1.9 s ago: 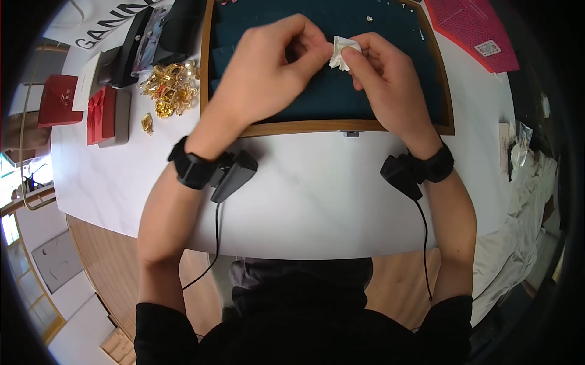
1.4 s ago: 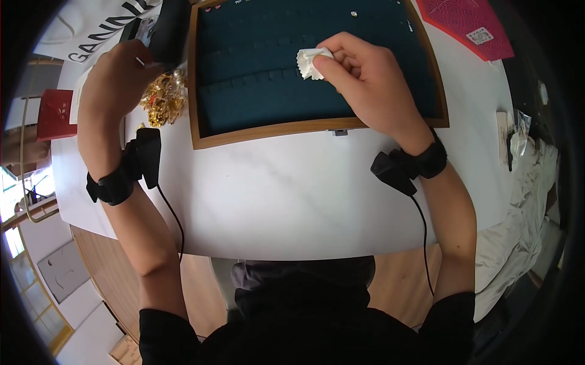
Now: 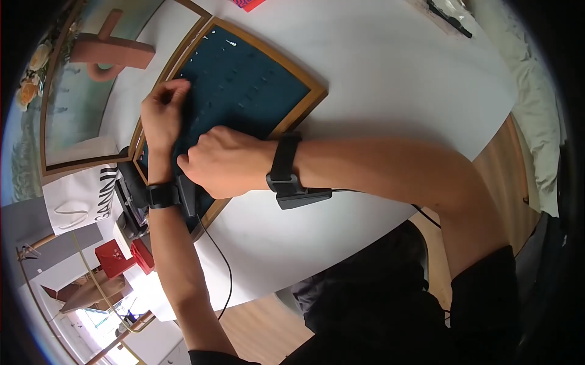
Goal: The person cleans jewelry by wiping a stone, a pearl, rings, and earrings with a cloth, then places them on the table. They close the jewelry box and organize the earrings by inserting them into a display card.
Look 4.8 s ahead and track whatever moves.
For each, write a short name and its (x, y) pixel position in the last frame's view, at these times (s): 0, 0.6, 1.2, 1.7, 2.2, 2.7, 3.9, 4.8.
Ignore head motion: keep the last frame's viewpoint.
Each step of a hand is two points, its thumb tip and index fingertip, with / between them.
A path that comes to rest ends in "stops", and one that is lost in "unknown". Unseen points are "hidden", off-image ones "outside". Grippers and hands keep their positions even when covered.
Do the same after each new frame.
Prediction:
left hand: (189, 85)/(186, 84) (173, 171)/(171, 159) (177, 174)/(177, 165) (177, 175)/(175, 164) (187, 176)/(186, 166) (181, 176)/(180, 163) (184, 178)/(178, 164) (135, 225)/(133, 221)
right hand: (209, 170)/(205, 163) (194, 163)/(197, 155) (185, 176)/(186, 166) (187, 169)/(196, 160) (193, 172)/(195, 168) (183, 165)/(179, 154) (183, 177)/(196, 165) (189, 175)/(205, 164)

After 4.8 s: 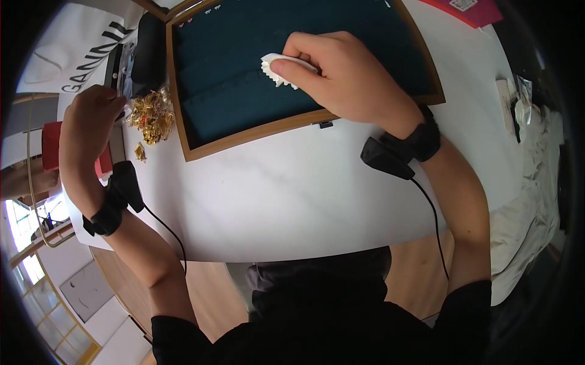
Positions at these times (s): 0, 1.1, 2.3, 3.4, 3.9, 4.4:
left hand: (120, 101)/(116, 97) outside outside outside outside outside
right hand: (278, 70)/(298, 73) (290, 83)/(300, 88) stops

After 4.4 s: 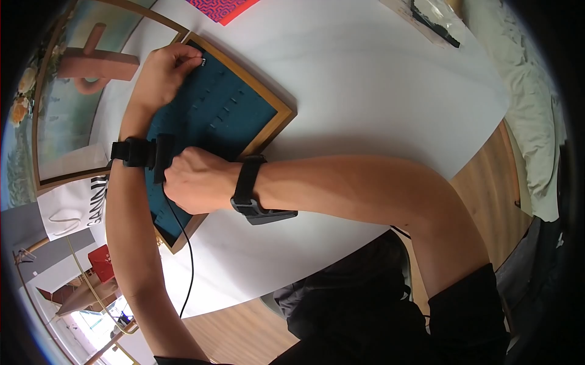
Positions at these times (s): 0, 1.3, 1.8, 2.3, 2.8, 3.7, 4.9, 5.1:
white polishing cloth: hidden hidden hidden (161, 181) (165, 189) (168, 196) (178, 193) (178, 192)
slender silver earring: (202, 61) hidden (182, 52) (147, 182) hidden hidden hidden hidden
left hand: (197, 59)/(195, 56) (193, 64)/(199, 53) (172, 60)/(170, 53) (147, 190)/(154, 183) (166, 192)/(167, 183) (162, 192)/(166, 178) (122, 230)/(127, 230) (118, 225)/(120, 226)
right hand: (184, 190)/(192, 187) (185, 191)/(192, 188) (184, 190)/(194, 187) (172, 180)/(172, 170) (163, 189)/(160, 178) (158, 194)/(161, 186) (167, 191)/(170, 182) (168, 190)/(172, 182)

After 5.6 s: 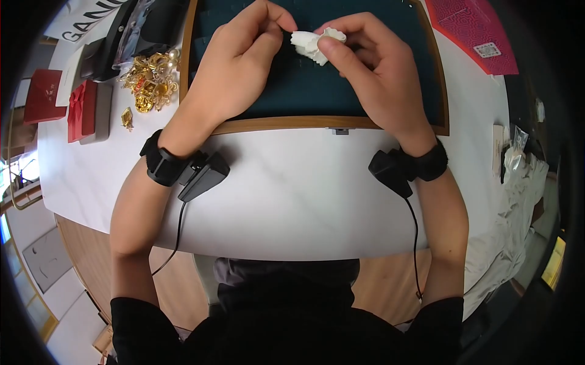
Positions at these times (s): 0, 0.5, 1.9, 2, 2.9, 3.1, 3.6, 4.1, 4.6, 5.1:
white polishing cloth: (314, 45) (314, 53) (321, 60) (319, 62) (348, 32) (349, 33) (361, 30) (358, 32) (358, 29) (310, 56)
slender silver earring: hidden hidden (325, 86) (325, 86) hidden hidden hidden hidden (334, 75) hidden
left hand: (279, 31)/(288, 31) (308, 59)/(315, 33) (304, 71)/(326, 32) (300, 65)/(321, 31) (315, 98)/(323, 53) (316, 105)/(328, 59) (328, 115)/(344, 107) (329, 110)/(342, 106) (336, 80)/(330, 77) (301, 42)/(300, 41)
right hand: (321, 49)/(323, 41) (327, 47)/(326, 35) (319, 49)/(326, 48) (317, 47)/(324, 49) (367, 13)/(355, 39) (370, 16)/(357, 37) (388, 15)/(370, 39) (381, 13)/(363, 34) (385, 19)/(366, 35) (339, 38)/(330, 48)

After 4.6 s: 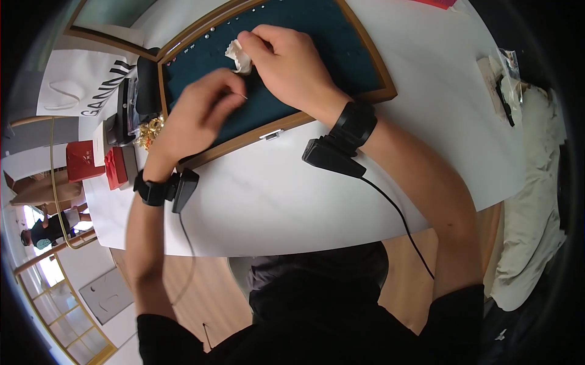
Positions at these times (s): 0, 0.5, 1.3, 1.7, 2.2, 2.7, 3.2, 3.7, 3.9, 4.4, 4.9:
white polishing cloth: (239, 57) (225, 93) (221, 93) (224, 97) (229, 93) (227, 100) (230, 97) (227, 101) (230, 101) (230, 105) (226, 106)
slender silver earring: (245, 98) hidden hidden hidden hidden hidden hidden hidden (196, 98) hidden hidden
left hand: (244, 102)/(241, 101) (219, 84)/(222, 82) (217, 91)/(219, 82) (217, 91)/(218, 82) (220, 90)/(217, 82) (222, 101)/(218, 82) (224, 102)/(220, 83) (215, 101)/(211, 84) (184, 104)/(188, 86) (132, 136)/(133, 126) (133, 95)/(132, 90)
right hand: (248, 37)/(255, 54) (225, 74)/(232, 81) (223, 73)/(228, 64) (224, 88)/(233, 85) (228, 83)/(238, 84) (231, 87)/(239, 87) (228, 91)/(243, 90) stops

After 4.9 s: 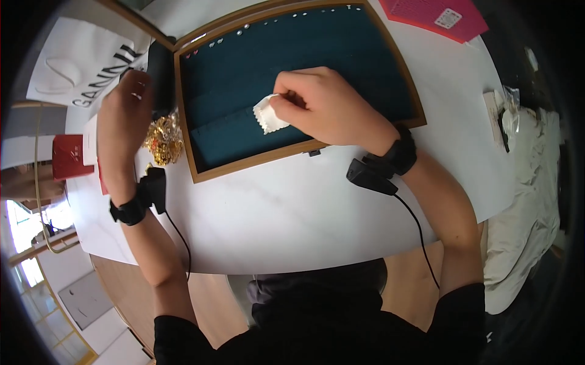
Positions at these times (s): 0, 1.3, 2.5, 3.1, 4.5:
white polishing cloth: (269, 114) (266, 112) (277, 86) (271, 87) (268, 86)
left hand: (148, 84)/(147, 79) (195, 58)/(193, 55) (269, 91)/(268, 79) (267, 88)/(275, 73) (260, 84)/(263, 87)
right hand: (277, 99)/(290, 102) (281, 102)/(288, 103) (283, 89)/(288, 86) (280, 86)/(279, 80) (282, 88)/(274, 79)

